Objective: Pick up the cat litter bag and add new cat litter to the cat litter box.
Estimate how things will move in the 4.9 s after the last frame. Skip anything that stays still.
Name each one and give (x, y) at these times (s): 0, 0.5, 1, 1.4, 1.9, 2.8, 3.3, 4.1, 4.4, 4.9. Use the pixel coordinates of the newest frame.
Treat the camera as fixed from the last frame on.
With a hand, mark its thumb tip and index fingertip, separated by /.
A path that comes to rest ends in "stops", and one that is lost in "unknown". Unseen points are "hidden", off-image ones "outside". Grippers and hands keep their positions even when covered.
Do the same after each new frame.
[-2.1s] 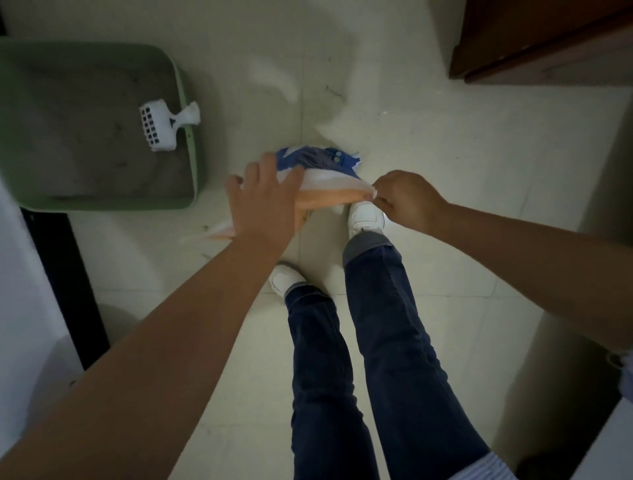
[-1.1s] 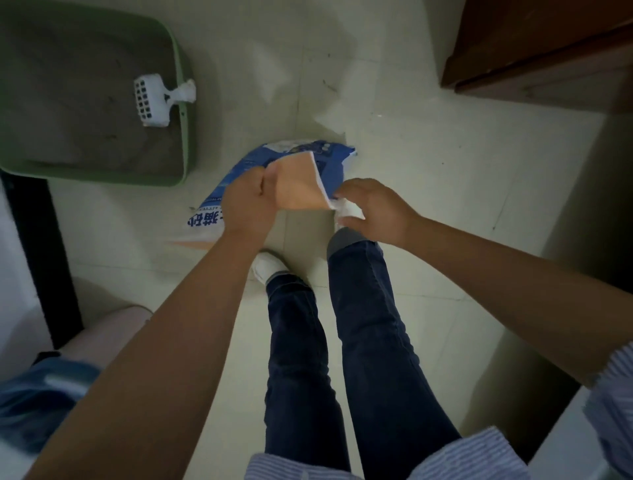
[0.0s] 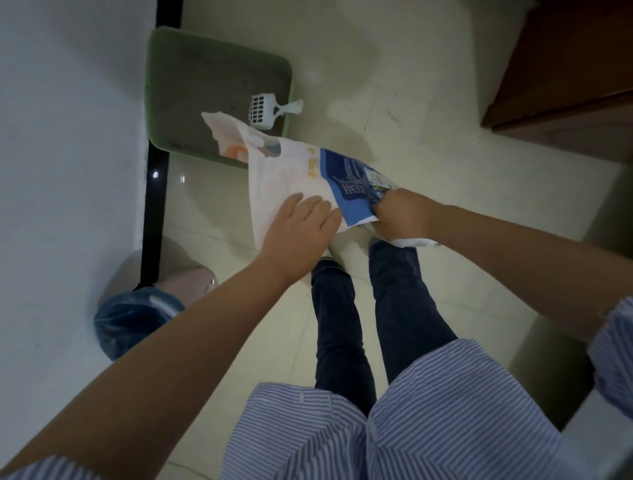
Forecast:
blue and white cat litter bag: (321, 183) (321, 186) (294, 200) (261, 197) (255, 184) (232, 117) (273, 109) (195, 82) (191, 102) (198, 112)
left hand: (317, 221)/(326, 206) (323, 253)/(335, 235) (309, 220)/(289, 236) (264, 232)/(252, 233) (193, 201)/(195, 187) (232, 137)/(247, 134) (262, 135)/(272, 142) (144, 130)/(156, 113) (135, 145)/(149, 126) (162, 122)/(172, 115)
right hand: (373, 211)/(395, 223) (374, 225)/(381, 232) (365, 209)/(368, 212) (336, 193)/(342, 198) (326, 212)/(345, 220) (281, 169)/(297, 188) (307, 176)/(325, 163) (287, 159)/(287, 171) (262, 158)/(278, 166) (258, 168)/(275, 169)

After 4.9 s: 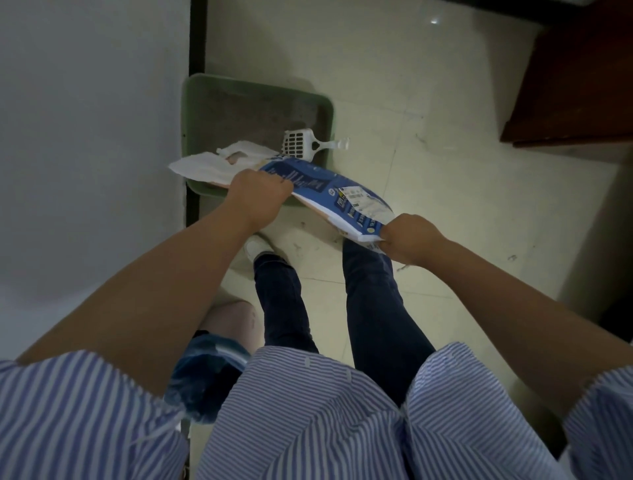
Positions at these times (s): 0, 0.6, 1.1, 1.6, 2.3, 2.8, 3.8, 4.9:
blue and white cat litter bag: (307, 186) (311, 183) (323, 179) (348, 190) (315, 217) (302, 188) (365, 225) (350, 176)
left hand: (270, 198)/(276, 189) (282, 182)/(286, 175) (293, 178)/(295, 167) (316, 187)/(319, 179) (280, 216)/(286, 210) (273, 183)/(271, 178) (313, 251)/(328, 245) (348, 188)/(343, 189)
right hand: (376, 237)/(381, 230) (380, 238)/(385, 234) (394, 233)/(398, 235) (418, 244)/(427, 249) (386, 262)/(392, 261) (370, 241)/(377, 243) (440, 277)/(444, 279) (422, 202)/(418, 199)

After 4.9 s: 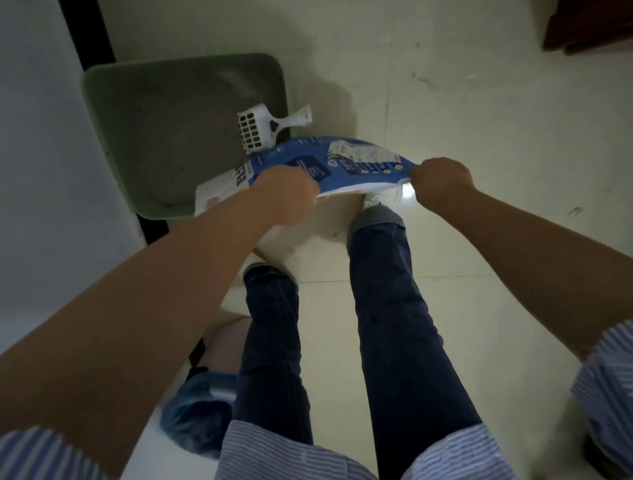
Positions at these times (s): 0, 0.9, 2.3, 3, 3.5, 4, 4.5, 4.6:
blue and white cat litter bag: (312, 166) (289, 179) (310, 224) (316, 230) (330, 226) (342, 236) (372, 211) (374, 203)
left hand: (308, 188)/(305, 187) (299, 211)/(288, 203) (291, 294)/(293, 287) (268, 297)/(273, 283) (323, 272)/(331, 256) (337, 295)/(327, 270) (348, 243)/(348, 230) (354, 227)/(354, 218)
right hand: (426, 181)/(421, 176) (353, 190)/(354, 186) (397, 203)/(394, 199) (396, 211)/(396, 206) (389, 223)/(377, 201) (420, 195)/(408, 197) (458, 207)/(457, 199) (457, 199)/(463, 192)

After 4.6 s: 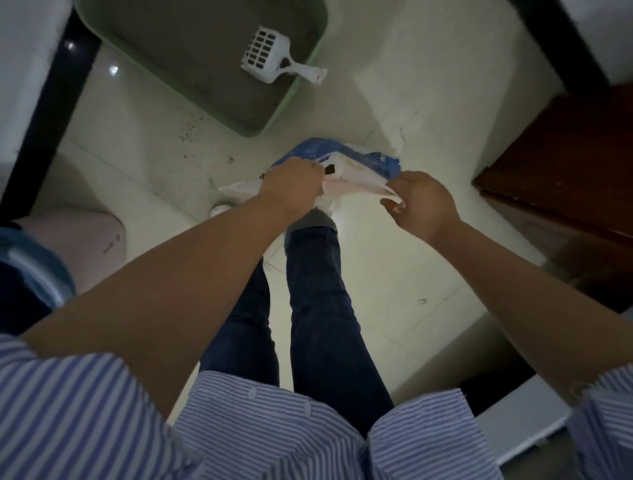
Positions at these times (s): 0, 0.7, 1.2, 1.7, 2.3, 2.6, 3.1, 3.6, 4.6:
blue and white cat litter bag: (331, 172) (330, 264) outside outside outside outside outside outside outside
left hand: (305, 178)/(307, 175) (325, 270)/(319, 250) outside outside outside outside outside outside outside
right hand: (387, 211)/(393, 210) (421, 295)/(419, 297) (358, 431)/(352, 466) outside outside outside outside outside outside

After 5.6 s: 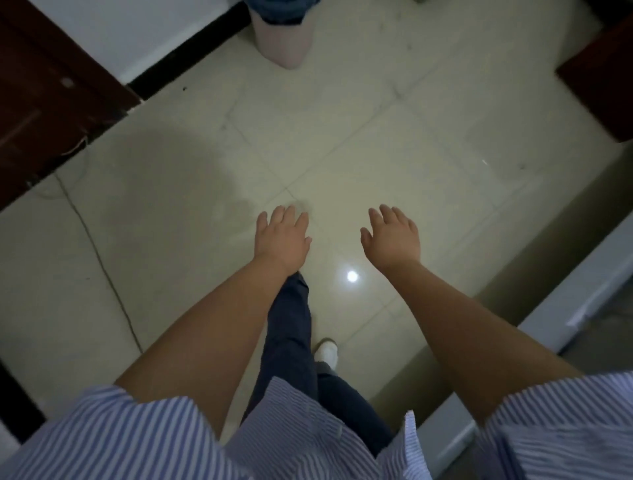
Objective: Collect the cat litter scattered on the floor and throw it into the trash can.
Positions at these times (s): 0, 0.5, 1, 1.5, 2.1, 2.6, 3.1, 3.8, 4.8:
loose gray cat litter granules: hidden hidden (377, 4) (377, 4) (377, 4) (377, 4) (377, 4) (371, 15) (355, 20)
left hand: (308, 231)/(303, 204) (387, 4)/outside outside outside (372, 11)/(361, 11) (361, 11)/(343, 12) (340, 14)/(318, 17) outside/(338, 1) outside
right hand: (365, 227)/(373, 204) (440, 3)/(445, 0) outside outside outside (370, 3)/outside outside outside (359, 2)/(350, 4)

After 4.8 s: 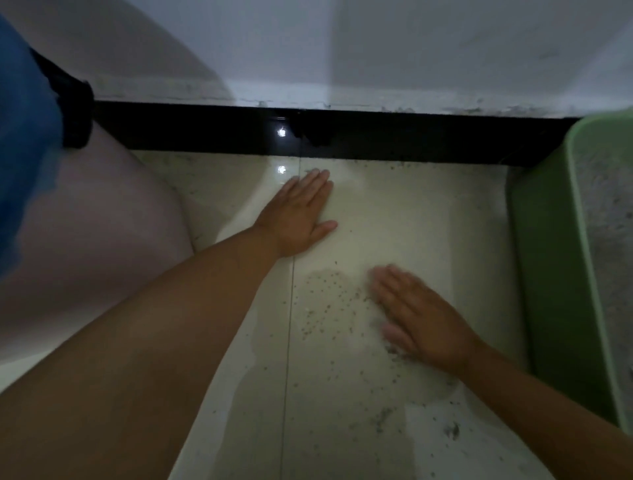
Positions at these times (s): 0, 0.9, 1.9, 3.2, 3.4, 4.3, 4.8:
loose gray cat litter granules: (356, 312) (336, 314) (384, 342) (334, 338) (349, 349) (364, 372) (372, 376)
left hand: (333, 216)/(330, 172) (354, 213)/(351, 171) (339, 290)/(330, 239) (308, 378)/(296, 315) (320, 380)/(297, 314) (338, 392)/(333, 329) (326, 380)/(319, 321)
right hand: (373, 307)/(367, 274) (357, 336)/(349, 297) (421, 381)/(447, 320) (344, 385)/(357, 338) (370, 410)/(386, 358) (360, 383)/(399, 354) (385, 440)/(433, 413)

